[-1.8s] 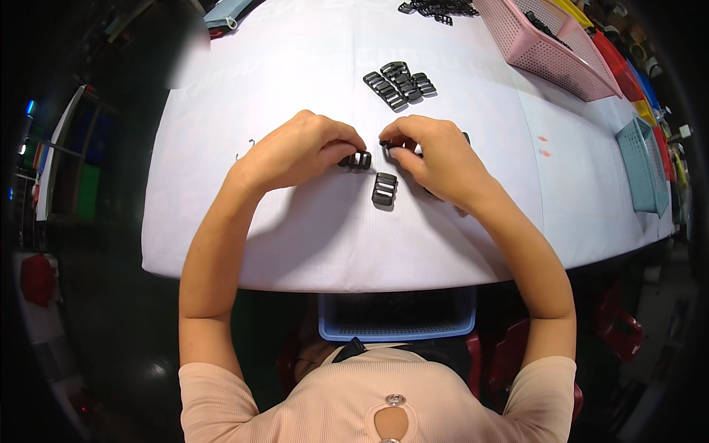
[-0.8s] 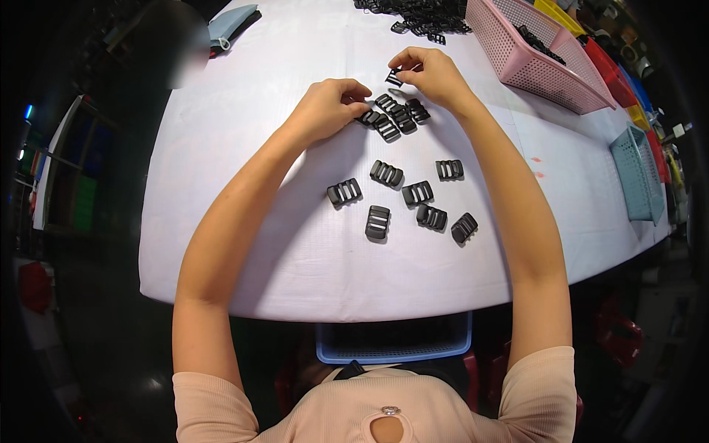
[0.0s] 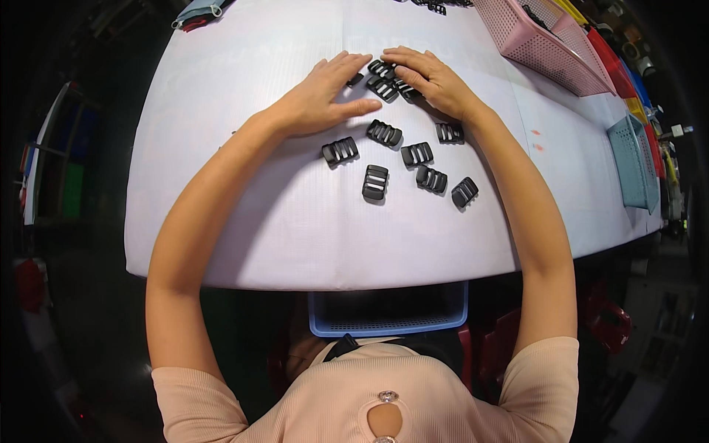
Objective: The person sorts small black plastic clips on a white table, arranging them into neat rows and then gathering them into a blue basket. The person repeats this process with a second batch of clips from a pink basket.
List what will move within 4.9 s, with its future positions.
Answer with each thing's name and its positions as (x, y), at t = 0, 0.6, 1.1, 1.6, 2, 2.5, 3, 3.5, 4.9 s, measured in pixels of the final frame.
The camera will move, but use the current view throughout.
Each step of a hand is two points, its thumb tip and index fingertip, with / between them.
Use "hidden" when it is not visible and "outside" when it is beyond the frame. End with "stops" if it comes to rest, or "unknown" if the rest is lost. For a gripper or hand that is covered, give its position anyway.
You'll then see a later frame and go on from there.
blue plastic basket: (388, 310) (388, 310) (384, 273) (444, 316) (496, 348) (659, 225) (637, 73) (612, 13) (600, 177)
left hand: (369, 100)/(366, 58) (360, 307)/(385, 260) (319, 277)/(319, 260) (373, 342)/(384, 289) (443, 362)/(477, 316) (581, 137)/(570, 111) (497, 147)/(504, 151) (499, 146)/(506, 150) (490, 143)/(501, 144)
right hand: (400, 69)/(386, 55) (441, 282)/(414, 267) (448, 279)/(458, 258) (504, 353)/(506, 338) (548, 389)/(532, 362) unknown

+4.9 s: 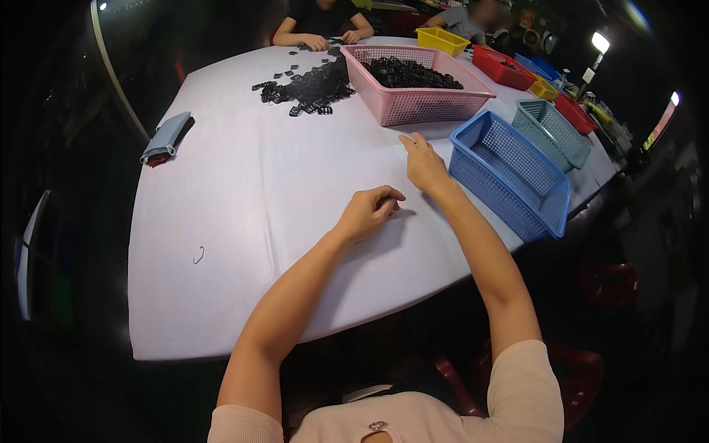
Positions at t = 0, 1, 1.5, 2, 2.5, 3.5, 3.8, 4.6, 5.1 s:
pile of black plastic clips: (312, 86) (312, 86) (312, 86) (308, 97) (309, 113) (316, 168) stops
left hand: (391, 203)/(401, 200) (367, 195)/(375, 201) (233, 103)/(228, 103) (286, 68)/(290, 74) (321, 84)/(327, 87) (263, 96)/(251, 91) (288, 98)/(292, 96) (277, 130)/(282, 126) (278, 122)/(283, 119)
right hand: (412, 157)/(404, 142) (326, 113)/(329, 102) (334, 96)/(351, 88) (328, 95)/(348, 88) (331, 86)/(336, 86) (371, 116)/(358, 133) stops

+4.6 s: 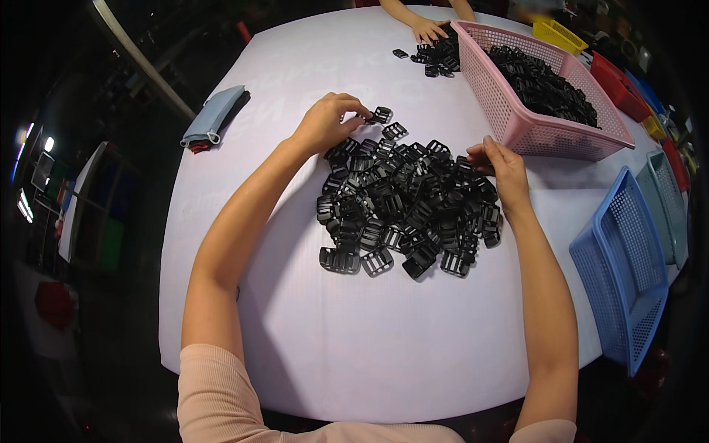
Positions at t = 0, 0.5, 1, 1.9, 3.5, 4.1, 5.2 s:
blue plastic basket: (620, 269) (620, 269) (620, 269) (620, 269) (409, 384) (397, 419) (397, 419)
curved black plastic scrap: hidden hidden (382, 100) (227, 277) hidden (206, 274) (206, 274)
left hand: (360, 124)/(368, 119) (363, 110)/(369, 107) (377, 110)/(364, 113) (224, 273)/(222, 267) (213, 252)/(219, 237) (277, 279)/(291, 272) (372, 324)/(381, 298)
right hand: (487, 138)/(468, 151) (488, 140)/(471, 154) (483, 140)/(469, 154) (536, 132)/(527, 117) (482, 385)/(499, 356) (468, 392)/(466, 387) (420, 312)/(415, 300)

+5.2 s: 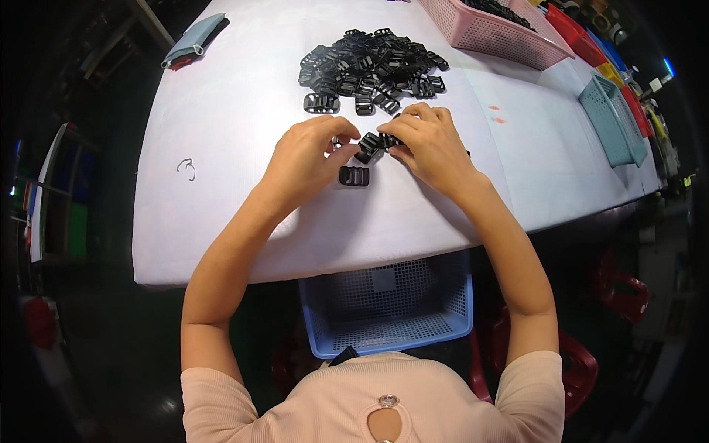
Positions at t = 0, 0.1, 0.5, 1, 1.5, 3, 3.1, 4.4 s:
black plastic clip: (390, 140) (391, 139) (403, 190) (445, 188) stops
black plastic clip: hidden hidden hidden hidden hidden (403, 143) (403, 143) (352, 142)
black plastic clip: hidden hidden hidden hidden hidden (449, 155) (451, 153) (465, 161)
left hand: (349, 154)/(355, 131) (359, 154)/(369, 127) (349, 154)/(357, 123) (341, 138)/(347, 120) (344, 150)/(358, 144) (400, 144)/(406, 130) (396, 144)/(402, 130) (309, 217)/(325, 131)
right hand: (391, 148)/(385, 132) (395, 147)/(390, 132) (405, 184)/(401, 179) (368, 147)/(368, 139) (417, 173)/(415, 164) (454, 166)/(453, 146) (453, 166)/(452, 146) (452, 119)/(451, 107)

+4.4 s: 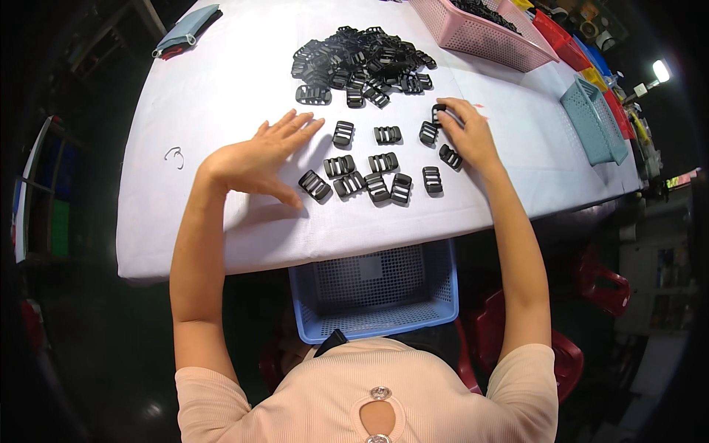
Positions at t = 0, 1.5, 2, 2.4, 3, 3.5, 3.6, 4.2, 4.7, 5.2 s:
curved black plastic scrap: hidden (351, 93) (351, 93) (351, 93) (348, 88) (347, 83) (326, 86) (203, 145) stops
black plastic clip: hidden (380, 159) (391, 200) stops
black plastic clip: hidden hidden (393, 154) (410, 187) stops
black plastic clip: hidden hidden (379, 137) (379, 137) (379, 137) (379, 137) (378, 139) (378, 173) stops
black plastic clip: hidden hidden hidden (404, 134) (404, 134) (404, 134) (405, 136) (409, 148) (414, 156) (419, 163)
black plastic clip: hidden hidden hidden (378, 120) (378, 120) (378, 120) (378, 120) (378, 120) (363, 133) (371, 152)
left hand: (299, 206)/(317, 123) (336, 166)/(353, 143) (323, 169)/(332, 149) (340, 103)/(345, 92) (349, 97)/(337, 94) (336, 96)/(333, 93) (313, 97)/(309, 93) (335, 121)/(342, 108) (362, 125)/(363, 119) (362, 134)/(358, 128)
right hand: (439, 116)/(438, 105) (385, 174)/(381, 147) (388, 175)/(390, 160) (399, 159)/(400, 155) (421, 140)/(421, 137) (390, 142)/(386, 125) (384, 148)/(378, 128) (412, 146)/(406, 135) (412, 157)/(414, 145) (426, 136)/(426, 126)

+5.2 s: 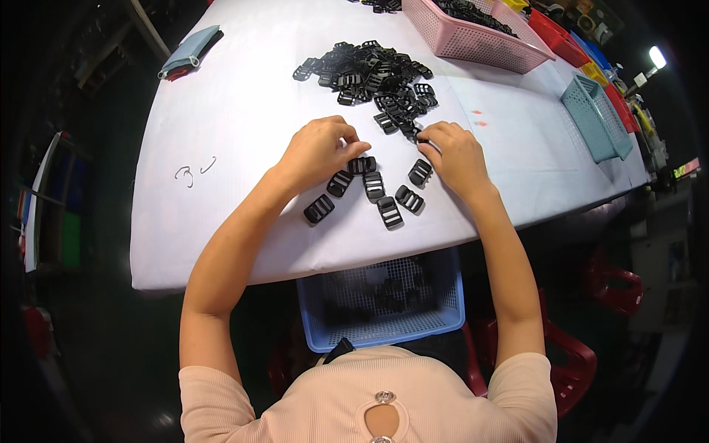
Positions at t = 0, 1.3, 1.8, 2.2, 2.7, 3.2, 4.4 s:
left hand: (360, 148)/(357, 143) (371, 120)/(379, 106) (383, 114)/(386, 111) (366, 120)/(365, 110) (355, 148)/(355, 146) (328, 117)/(328, 116) (317, 117)/(316, 113)
right hand: (424, 146)/(423, 136) (408, 147)/(412, 134) (422, 130)/(428, 119) (418, 146)/(411, 130) (432, 137)/(432, 135) (380, 111)/(380, 104) (398, 131)/(393, 120)

